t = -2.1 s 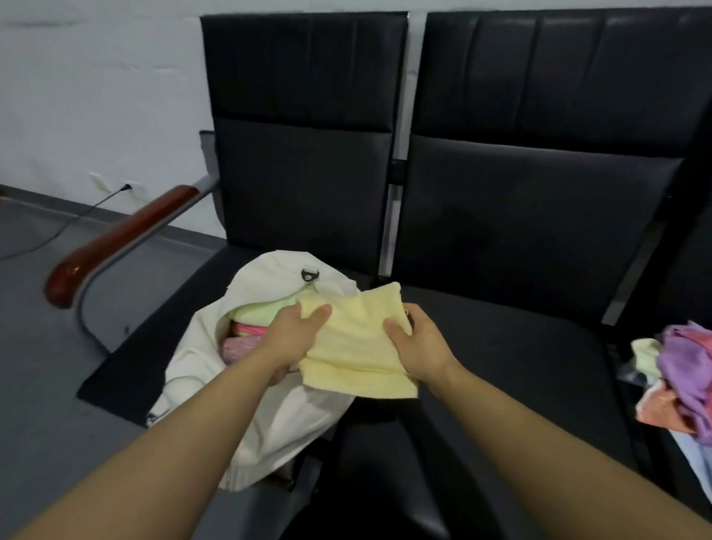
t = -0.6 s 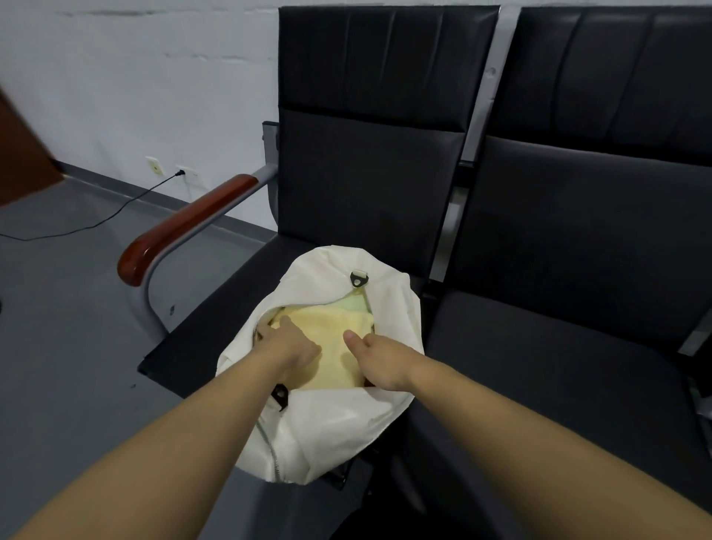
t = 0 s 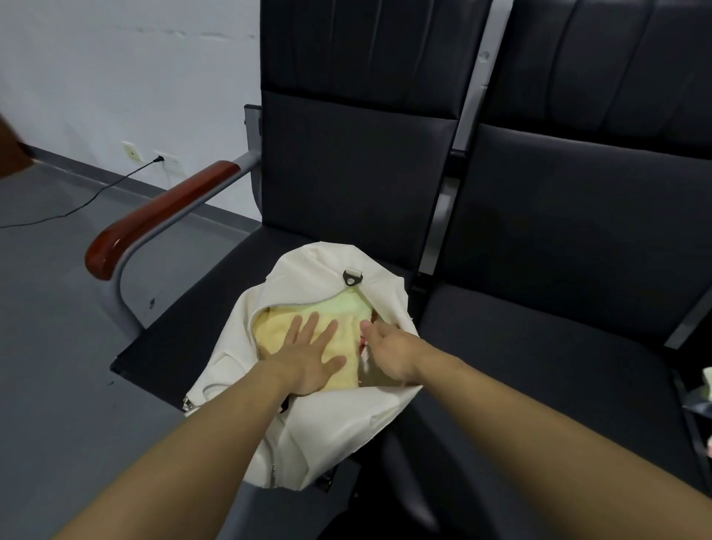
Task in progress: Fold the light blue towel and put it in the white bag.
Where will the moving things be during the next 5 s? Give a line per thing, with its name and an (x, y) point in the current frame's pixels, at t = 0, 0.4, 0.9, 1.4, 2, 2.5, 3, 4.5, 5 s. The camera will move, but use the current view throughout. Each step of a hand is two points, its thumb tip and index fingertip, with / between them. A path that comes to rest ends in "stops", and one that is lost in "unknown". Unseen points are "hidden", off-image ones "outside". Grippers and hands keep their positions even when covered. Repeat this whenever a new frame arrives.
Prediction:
yellow towel: (311, 347) (312, 352) (343, 360) stops
light blue towel: hidden hidden outside outside outside outside (667, 384) (665, 449) outside
left hand: (345, 359)/(334, 321) (342, 383)/(334, 332) (477, 353)/(466, 308) outside outside outside (607, 268)/(549, 287) (475, 290)/(453, 317) (471, 259)/(436, 295)
right hand: (366, 318)/(369, 327) (366, 318)/(372, 307) (521, 363)/(522, 327) outside outside outside outside outside outside

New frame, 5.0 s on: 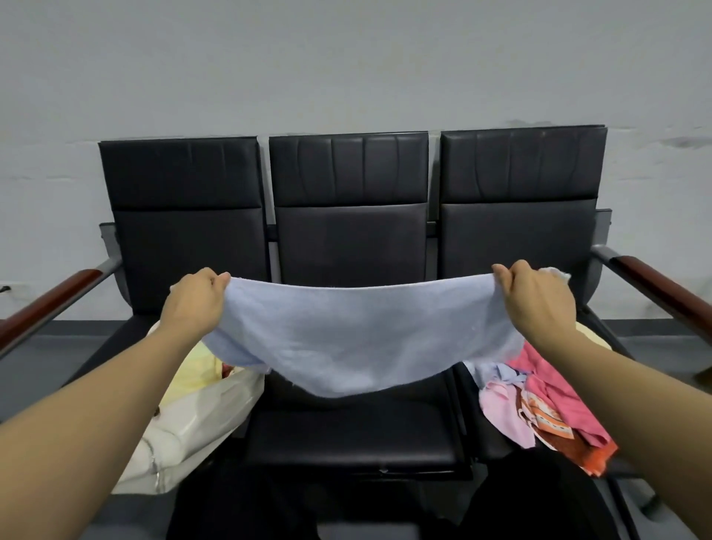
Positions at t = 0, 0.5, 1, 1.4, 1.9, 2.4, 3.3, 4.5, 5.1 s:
light blue towel: (362, 334) (375, 355) (377, 362) (376, 370) (371, 367) (372, 371) (371, 367) (392, 352) (424, 347)
left hand: (222, 271)/(216, 293) (251, 276)/(238, 290) (304, 298)/(294, 293) (401, 345)/(399, 352) (493, 367)/(485, 371) (498, 386)/(485, 384) (477, 374)/(473, 372) (498, 350)/(495, 368) (519, 339)/(521, 356)
right hand: (502, 265)/(519, 287) (487, 270)/(507, 289) (444, 294)/(453, 293) (482, 322)/(488, 321) (474, 316)/(467, 317) (468, 316)/(463, 314) (477, 327)/(477, 322) (499, 309)/(502, 297) (518, 295)/(529, 281)

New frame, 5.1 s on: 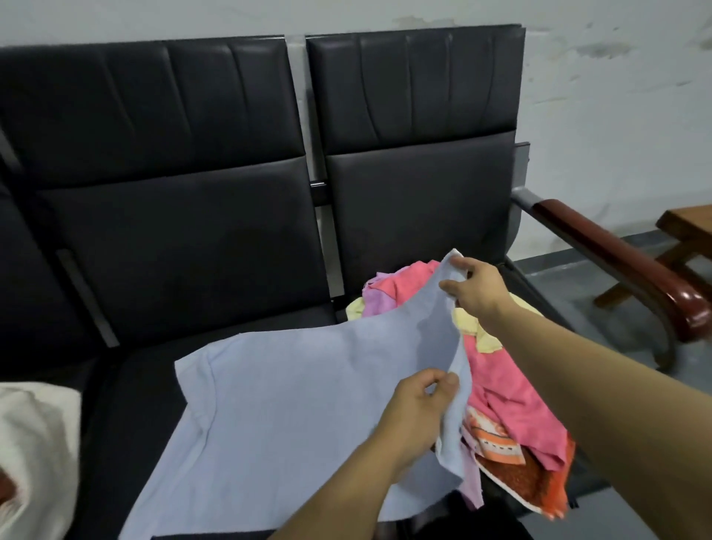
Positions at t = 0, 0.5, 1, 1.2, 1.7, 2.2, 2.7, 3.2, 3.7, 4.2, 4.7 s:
light blue towel: (317, 412) (256, 434) (262, 433) (267, 433) (269, 431) (253, 424) (239, 425) (262, 463) (260, 449) (265, 452) (240, 406)
left hand: (455, 373)/(459, 396) (225, 399)/(248, 412) (129, 471)/(124, 497) (145, 464)/(143, 472) (198, 413)/(184, 436) (160, 400)/(145, 395) (128, 399)/(135, 395) (202, 462)/(205, 463) (217, 459)/(215, 439) (224, 450)/(185, 460) (185, 390)/(190, 392)
right hand: (443, 286)/(454, 261) (266, 296)/(282, 267) (156, 353)/(166, 337) (203, 346)/(206, 347) (333, 399)/(353, 413) (318, 379)/(339, 397) (307, 352)/(315, 337) (290, 420)/(289, 405) (275, 455)/(278, 434) (285, 438)/(299, 452) (267, 380)/(273, 403)

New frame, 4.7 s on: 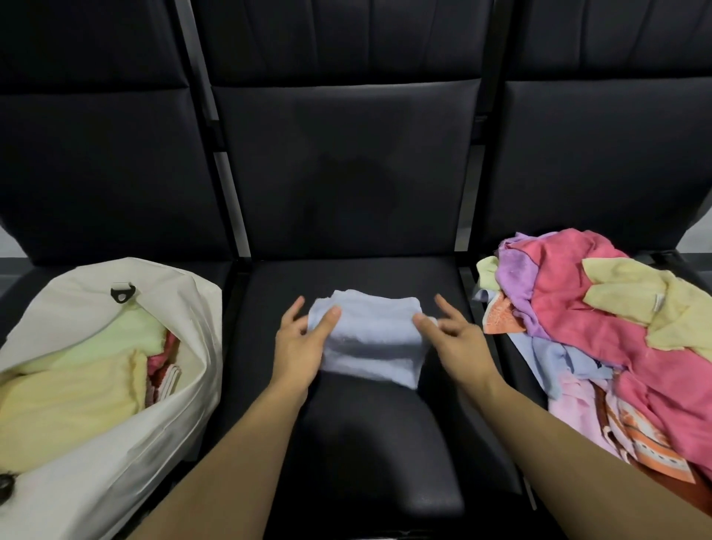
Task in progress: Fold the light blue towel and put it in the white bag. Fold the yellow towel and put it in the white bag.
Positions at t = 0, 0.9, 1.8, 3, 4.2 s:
light blue towel: (370, 336) (367, 379) (363, 380) outside outside
left hand: (337, 308)/(334, 311) (367, 359)/(357, 323) (344, 349)/(337, 358) (26, 414)/(28, 421) (75, 368)/(62, 371)
right hand: (415, 318)/(418, 342) (383, 361)/(388, 335) (392, 352)/(396, 358) (113, 398)/(152, 377) (110, 350)/(132, 340)

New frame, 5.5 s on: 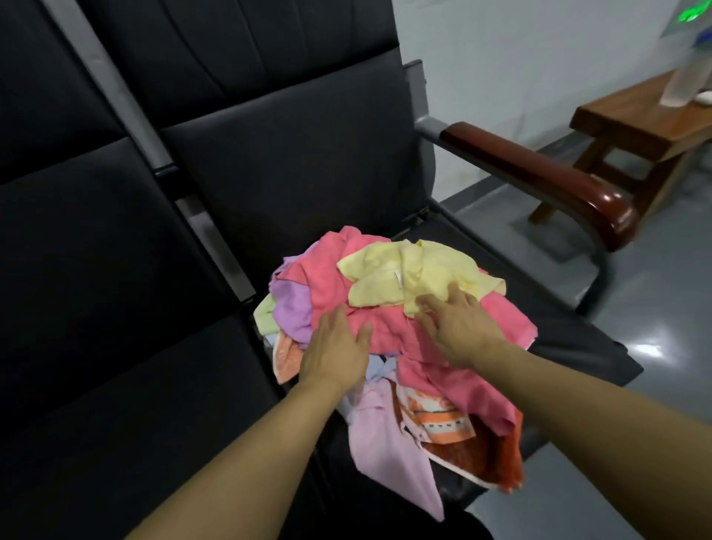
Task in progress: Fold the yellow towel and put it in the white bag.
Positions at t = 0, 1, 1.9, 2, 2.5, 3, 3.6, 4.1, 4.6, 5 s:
yellow towel with tag: (417, 275) (299, 299) outside outside outside outside outside outside hidden hidden
left hand: (366, 323)/(348, 312) (104, 278)/(118, 280) outside outside outside outside unknown
right hand: (419, 311)/(420, 299) (345, 268)/(353, 251) outside/(60, 400) outside/(39, 417) outside outside (123, 485)/(197, 456) (56, 469)/(195, 422) unknown

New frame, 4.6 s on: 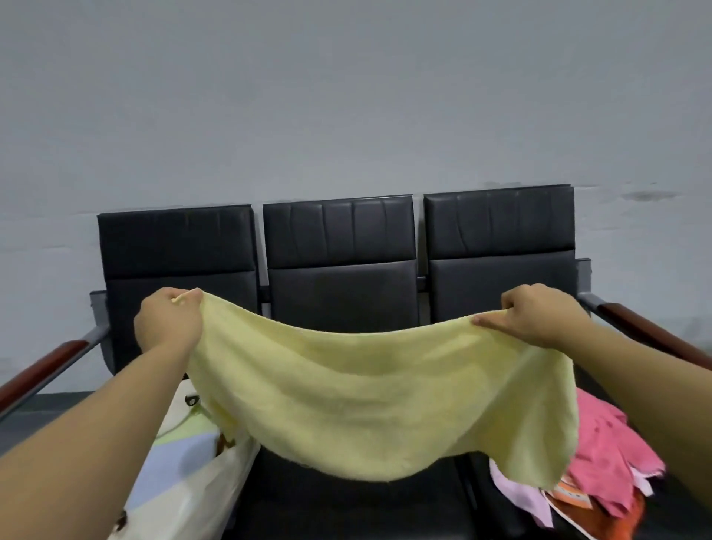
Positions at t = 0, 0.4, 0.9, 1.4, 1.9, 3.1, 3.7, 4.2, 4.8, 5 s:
yellow towel with tag: (373, 395) (373, 413) (374, 424) (380, 429) (390, 430) (448, 437) (466, 410) (472, 411) (395, 433) (395, 448)
left hand: (194, 289)/(192, 293) (197, 300)/(195, 309) (260, 350)/(254, 358) (287, 354)/(276, 358) (393, 383)/(390, 385) (478, 359)/(478, 362) (474, 327)/(478, 337) (478, 319)/(474, 314) (342, 352)/(347, 346) (323, 391)/(321, 385)
right hand: (471, 314)/(513, 326) (495, 319)/(542, 327) (452, 352)/(474, 348) (446, 351)/(461, 348) (496, 363)/(506, 369) (507, 418)/(514, 439) (549, 390)/(554, 395) (512, 367)/(518, 372) (332, 418)/(338, 421) (351, 426)/(360, 448)

